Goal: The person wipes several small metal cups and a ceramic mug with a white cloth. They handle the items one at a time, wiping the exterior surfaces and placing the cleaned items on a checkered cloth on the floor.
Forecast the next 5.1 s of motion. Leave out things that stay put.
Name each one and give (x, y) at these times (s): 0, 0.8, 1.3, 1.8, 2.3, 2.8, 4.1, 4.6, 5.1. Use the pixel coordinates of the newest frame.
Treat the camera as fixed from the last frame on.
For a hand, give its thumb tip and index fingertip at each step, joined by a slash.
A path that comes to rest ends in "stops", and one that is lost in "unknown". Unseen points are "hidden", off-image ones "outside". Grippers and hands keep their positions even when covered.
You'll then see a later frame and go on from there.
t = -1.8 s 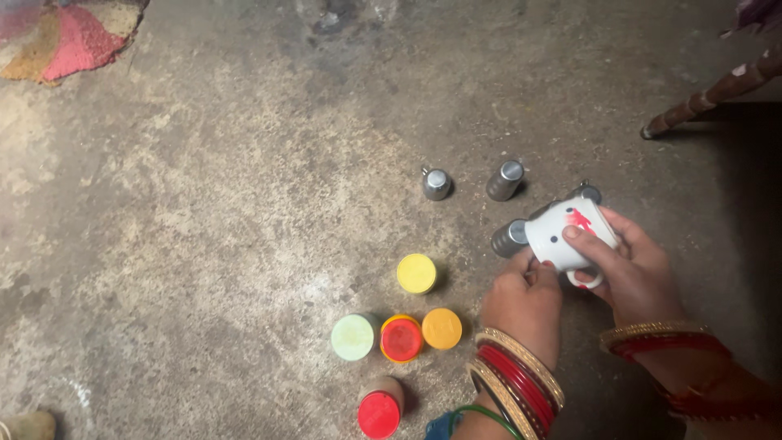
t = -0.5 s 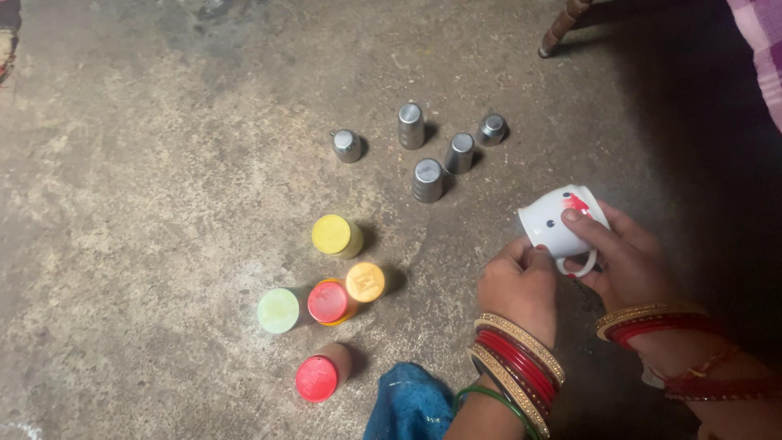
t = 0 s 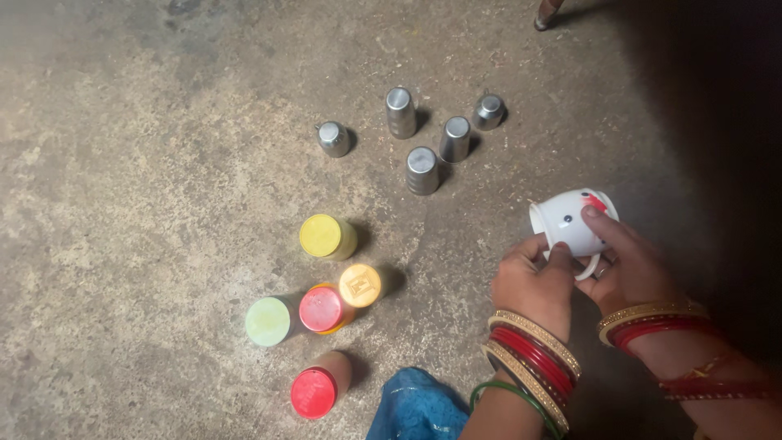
white ceramic mug with red and blue pattern: (573, 225) (554, 269) (575, 296) (577, 301) (564, 300) (519, 283) (479, 215) (429, 195) (438, 166)
white wiping cloth: hidden (658, 324) (658, 324) (651, 315) (627, 311) (539, 279) (521, 224) (306, 217) (367, 115)
left hand: (561, 245)/(555, 240) (550, 277)/(549, 269) (575, 304)/(570, 297) (579, 310)/(575, 306) (565, 308)/(561, 306) (521, 290)/(516, 286) (475, 226)/(467, 220) (427, 193)/(425, 194) (420, 153)/(434, 160)
right hand: (592, 213)/(581, 210) (592, 257)/(587, 249) (610, 306)/(627, 290) (614, 322)/(630, 298) (619, 320)/(619, 307) (548, 284)/(552, 259) (563, 215)/(559, 183) (480, 190)/(486, 147) (447, 105)/(438, 104)

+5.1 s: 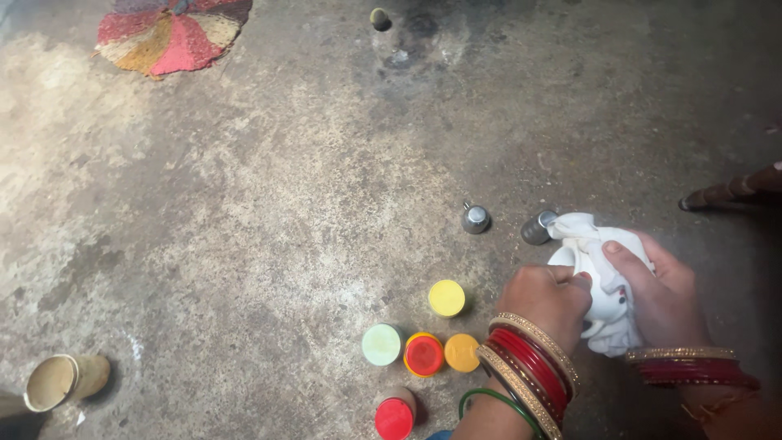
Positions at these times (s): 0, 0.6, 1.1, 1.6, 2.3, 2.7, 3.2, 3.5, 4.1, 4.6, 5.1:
white ceramic mug with red and blue pattern: (593, 291) (637, 262) (626, 256) (614, 255) (616, 236) (626, 240) (616, 244) (628, 247) (615, 248) (605, 249) (613, 246)
white wiping cloth: (607, 263) (630, 229) (629, 228) (620, 227) (649, 229) (641, 221) (655, 222) (649, 246) (665, 225) (647, 226) (648, 231)
left hand: (586, 277)/(587, 283) (623, 252)/(622, 260) (621, 243)/(605, 242) (610, 245)/(592, 243) (606, 236)/(584, 235) (619, 222)/(607, 238) (614, 229)/(600, 249) (617, 233)/(598, 246) (623, 228)/(602, 228) (609, 227)/(588, 240) (604, 227)/(594, 229)
right hand: (609, 245)/(596, 236) (625, 214)/(605, 215) (619, 208)/(604, 207) (619, 222)/(609, 209) (634, 194)/(618, 194) (633, 193)/(619, 194) (632, 213)/(631, 191) (632, 200)/(609, 210) (649, 223)/(653, 198) (638, 222)/(634, 204) (639, 196)/(621, 192)

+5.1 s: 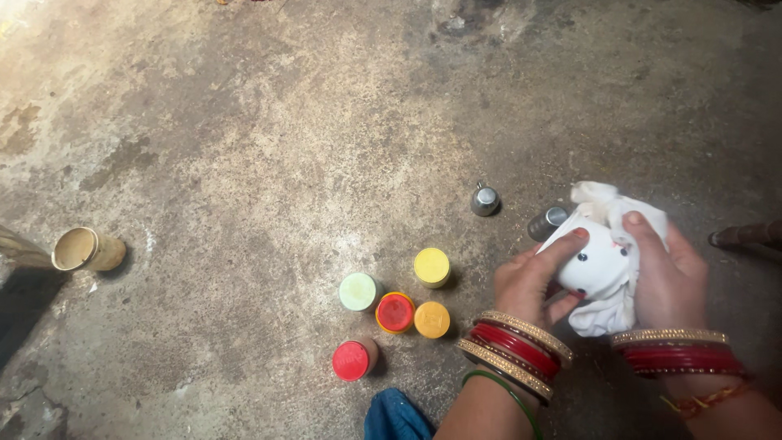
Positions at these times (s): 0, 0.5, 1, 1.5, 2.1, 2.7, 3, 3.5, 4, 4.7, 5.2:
white ceramic mug with red and blue pattern: (586, 259) (563, 236) (563, 244) (561, 256) (577, 257) (571, 248) (568, 249) (572, 252) (578, 250) (580, 253) (605, 262)
white wiping cloth: (623, 251) (612, 269) (616, 277) (627, 250) (602, 226) (615, 257) (615, 257) (616, 246) (633, 260) (637, 247) (642, 269)
left hand: (577, 236)/(576, 239) (536, 222)/(547, 231) (546, 229)/(546, 239) (579, 289)/(545, 224) (601, 277)/(573, 214) (581, 273)/(570, 209) (584, 277)/(569, 207) (585, 281)/(568, 215) (593, 284)/(582, 213) (608, 236)/(581, 241) (624, 240)/(594, 245)
right hand: (632, 215)/(619, 207) (615, 252)/(624, 239) (619, 261)/(627, 248) (632, 246)/(642, 225) (599, 246)/(600, 215) (596, 258)/(601, 238) (606, 278)/(605, 252) (615, 277)/(606, 254) (610, 263)/(603, 245) (622, 271)/(629, 236) (650, 240)/(638, 237)

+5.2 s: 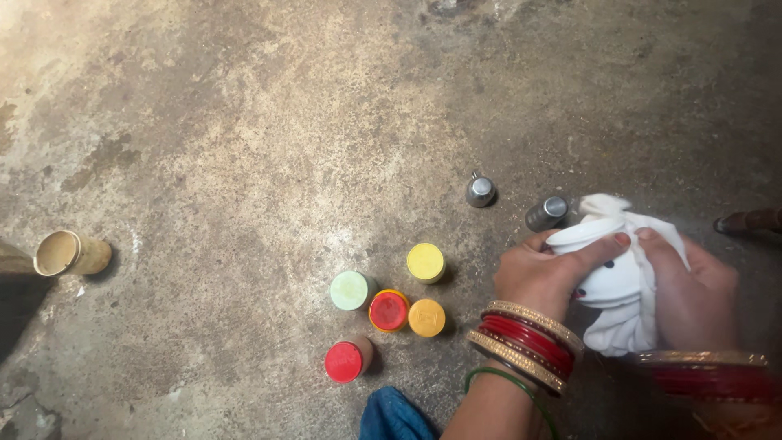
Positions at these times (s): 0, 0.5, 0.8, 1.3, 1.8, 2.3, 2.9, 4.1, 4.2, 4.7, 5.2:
white ceramic mug with red and blue pattern: (599, 263) (575, 258) (544, 260) (489, 253) (484, 233) (492, 213) (535, 162) (758, 158) outside outside outside
white wiping cloth: (635, 279) (614, 280) (608, 279) (567, 266) (563, 221) (495, 229) stops
left hand: (619, 241)/(589, 243) (587, 231)/(571, 234) (552, 233)/(541, 242) (499, 231)/(493, 242) (503, 227)/(496, 242) (515, 207)/(507, 219) (526, 152)/(536, 182) (711, 146)/(673, 148) (747, 132)/(698, 138) outside outside
right hand: (649, 235)/(637, 231) (619, 239)/(608, 242) (620, 236)/(604, 245) (578, 235)/(582, 233) (560, 212)/(585, 195) (565, 210)/(563, 205) (565, 171)/(561, 162) outside/(756, 173) outside/(772, 178) outside outside

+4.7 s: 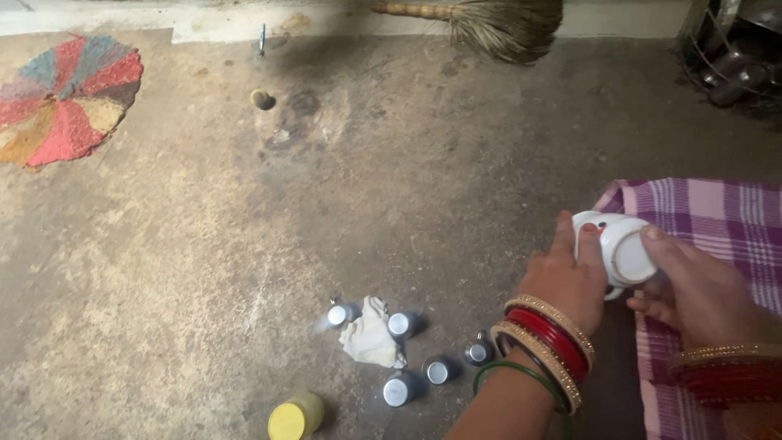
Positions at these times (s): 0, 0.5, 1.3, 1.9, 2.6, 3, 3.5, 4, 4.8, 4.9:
white ceramic mug with red and blue pattern: (616, 248) (711, 222) (706, 216) (706, 209) (704, 204) (707, 207) (719, 201) (719, 201) hidden hidden
left hand: (595, 227)/(562, 206) (669, 214)/(646, 217) (663, 201)/(649, 213) (679, 200)/(642, 210) (674, 199)/(634, 205) (686, 204)/(641, 206) (680, 232)/(636, 230) (620, 232)/(586, 226) (477, 241)/(465, 240) (464, 248)/(453, 247)
right hand: (651, 234)/(628, 247) (736, 216)/(712, 230) (719, 210)/(706, 227) (716, 210)/(699, 224) (715, 203)/(696, 218) (728, 203)/(709, 220) (748, 227)/outside (663, 226)/(677, 208) (509, 240)/(523, 221) (494, 244)/(505, 223)

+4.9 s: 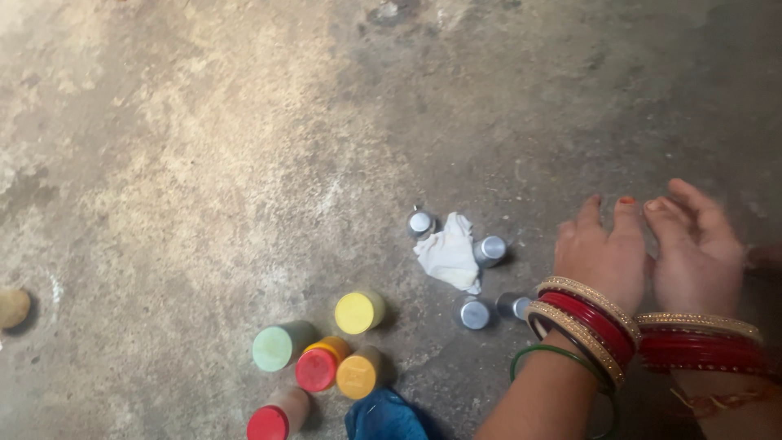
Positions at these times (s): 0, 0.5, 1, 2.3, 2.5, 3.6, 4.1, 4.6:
white wiping cloth: (450, 255) (450, 255) (450, 255) (434, 249) (438, 246) (439, 236) (427, 238) (426, 253)
small steel cup with handle: (422, 224) (422, 224) (422, 224) (422, 224) (422, 224) (422, 224) (406, 228) (399, 232)
left hand: (628, 201)/(591, 198) (526, 224)/(508, 225) (482, 256)/(466, 255) (425, 262)/(412, 256) (429, 255)/(414, 251) (423, 234)/(410, 231) (418, 236)/(407, 233) (420, 215)/(405, 231)
right hand: (654, 206)/(673, 182) (554, 223)/(570, 202) (512, 249)/(528, 229) (438, 265)/(454, 236) (445, 262)/(463, 231) (436, 236)/(434, 210) (428, 242)/(436, 212) (422, 255)/(426, 220)

